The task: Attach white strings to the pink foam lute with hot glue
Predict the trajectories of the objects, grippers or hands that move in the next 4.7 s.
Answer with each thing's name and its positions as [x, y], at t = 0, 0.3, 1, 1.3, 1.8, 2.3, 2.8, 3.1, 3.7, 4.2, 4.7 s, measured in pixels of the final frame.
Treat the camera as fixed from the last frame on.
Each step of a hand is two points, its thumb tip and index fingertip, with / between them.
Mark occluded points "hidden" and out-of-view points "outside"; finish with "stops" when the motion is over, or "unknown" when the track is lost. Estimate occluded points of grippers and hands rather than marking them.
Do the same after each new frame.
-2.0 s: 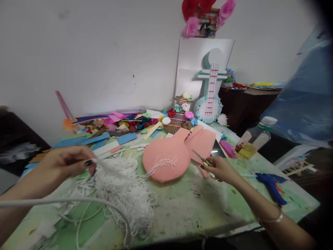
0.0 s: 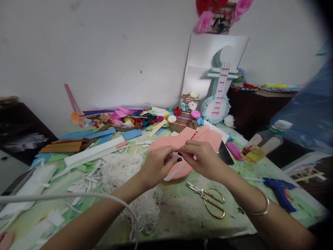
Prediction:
gold-handled scissors: [207, 197] [207, 197] [207, 197] [207, 197] [208, 197] [220, 197] [209, 197] [202, 196] [199, 191] [201, 191] [201, 194]
bundle of white strings: [174, 161] [176, 162] [175, 171] [172, 171] [172, 171] [173, 170] [174, 166] [175, 168] [173, 167] stops
left hand: [178, 157]/[180, 156] [177, 156]/[178, 163] [180, 155]/[181, 166] [177, 151]/[175, 160] [176, 158]/[172, 161] [178, 164]/[170, 165] [178, 167]/[173, 159] [181, 171]/[178, 158] [182, 176]/[181, 162] [183, 178]/[183, 164] [183, 182]/[186, 171]
right hand: [182, 151]/[179, 158] [184, 151]/[181, 157] [178, 163]/[177, 166] [201, 177]/[199, 176] [213, 205]/[213, 205] [213, 200]/[212, 194] [207, 200]/[192, 204] [196, 192]/[185, 202] [191, 190]/[183, 193] [198, 187]/[187, 196] [196, 184]/[185, 194]

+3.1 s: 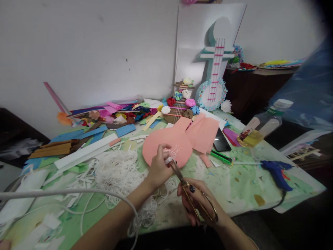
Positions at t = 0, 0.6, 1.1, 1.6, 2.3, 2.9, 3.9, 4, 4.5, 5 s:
gold-handled scissors: [191, 192] [189, 186] [192, 186] [193, 188] [201, 183] [205, 184] stops
bundle of white strings: [169, 161] [166, 161] [166, 160] [165, 159] [168, 159] [152, 147] [147, 100] [148, 98] [149, 122] [165, 122]
small bunch of white strings: hidden hidden hidden hidden hidden hidden hidden hidden [121, 125] [131, 134]
left hand: [175, 164]/[171, 150] [176, 168]/[175, 155] [178, 170]/[177, 156] [179, 174]/[180, 163] [174, 159]/[167, 149] [158, 116]/[147, 105] [154, 47]/[131, 29] [155, 39]/[130, 18] [119, 91]/[105, 84] [132, 111]/[121, 114]
right hand: [188, 186]/[179, 195] [184, 183]/[177, 186] [191, 180]/[181, 189] [189, 177]/[180, 187] [195, 177]/[190, 178] [221, 203]/[211, 186] unknown

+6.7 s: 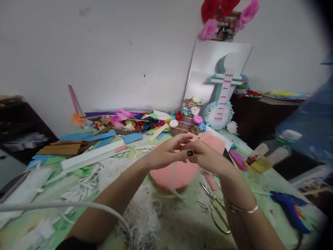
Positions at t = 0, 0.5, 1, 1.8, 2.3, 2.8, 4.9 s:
tangled pile of white string: [134, 208] [134, 208] [134, 208] [134, 208] [134, 208] [134, 208] [87, 156]
bundle of white strings: [176, 165] [178, 147] [171, 136] [175, 148] [158, 140] [146, 103] hidden
single white string: hidden hidden hidden hidden [179, 130] [192, 131] [203, 131]
left hand: [193, 151]/[195, 141] [179, 144]/[174, 153] [157, 130]/[154, 137] [179, 145]/[179, 151] [164, 128]/[164, 136] [150, 67]/[153, 75] [94, 143]/[83, 141]
right hand: [186, 157]/[182, 163] [182, 145]/[181, 151] [189, 141]/[189, 148] [180, 145]/[179, 149] [187, 134]/[184, 135] [194, 130]/[190, 130] [208, 129]/[205, 128]

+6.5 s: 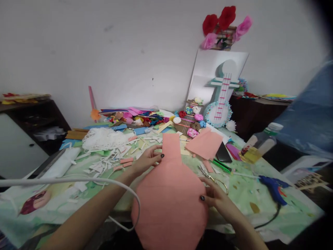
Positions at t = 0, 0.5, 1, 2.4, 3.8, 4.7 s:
pink foam lute: [171, 201] [178, 193] hidden [170, 150] [171, 147] [171, 147]
bundle of white strings: hidden hidden hidden hidden [147, 114] [171, 142]
right hand: [200, 196]/[195, 182] [210, 183]/[207, 180] [214, 174]/[211, 169] [189, 174]/[189, 171] [213, 173]/[213, 168] [170, 147]/[170, 149]

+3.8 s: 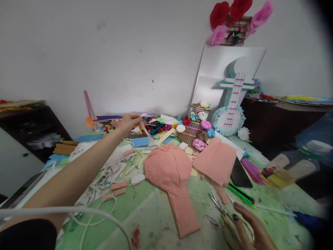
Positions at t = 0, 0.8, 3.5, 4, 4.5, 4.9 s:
pink foam lute: [170, 174] [170, 174] [183, 155] [193, 207] [199, 219] [199, 214]
bundle of white strings: [145, 126] [174, 175] hidden hidden hidden hidden
single white string: hidden hidden hidden hidden [262, 215] [208, 186]
left hand: [145, 118]/[144, 120] [182, 165]/[179, 163] [179, 174]/[201, 161] [160, 153]/[178, 138] [184, 173]/[195, 166] [186, 159]/[185, 156]
right hand: [234, 217]/[231, 206] [172, 184]/[172, 185] unknown

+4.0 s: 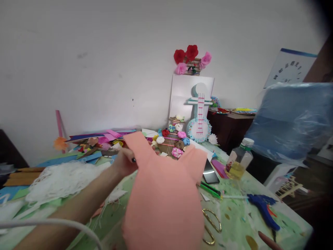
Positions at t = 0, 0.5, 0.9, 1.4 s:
pink foam lute: [162, 201] [173, 216] [172, 212] [174, 213]
single white string: hidden [207, 193] [172, 181] [172, 178]
left hand: [134, 160]/[149, 147] [158, 177]/[168, 170] [159, 164]/[159, 163] [158, 162]/[152, 153]

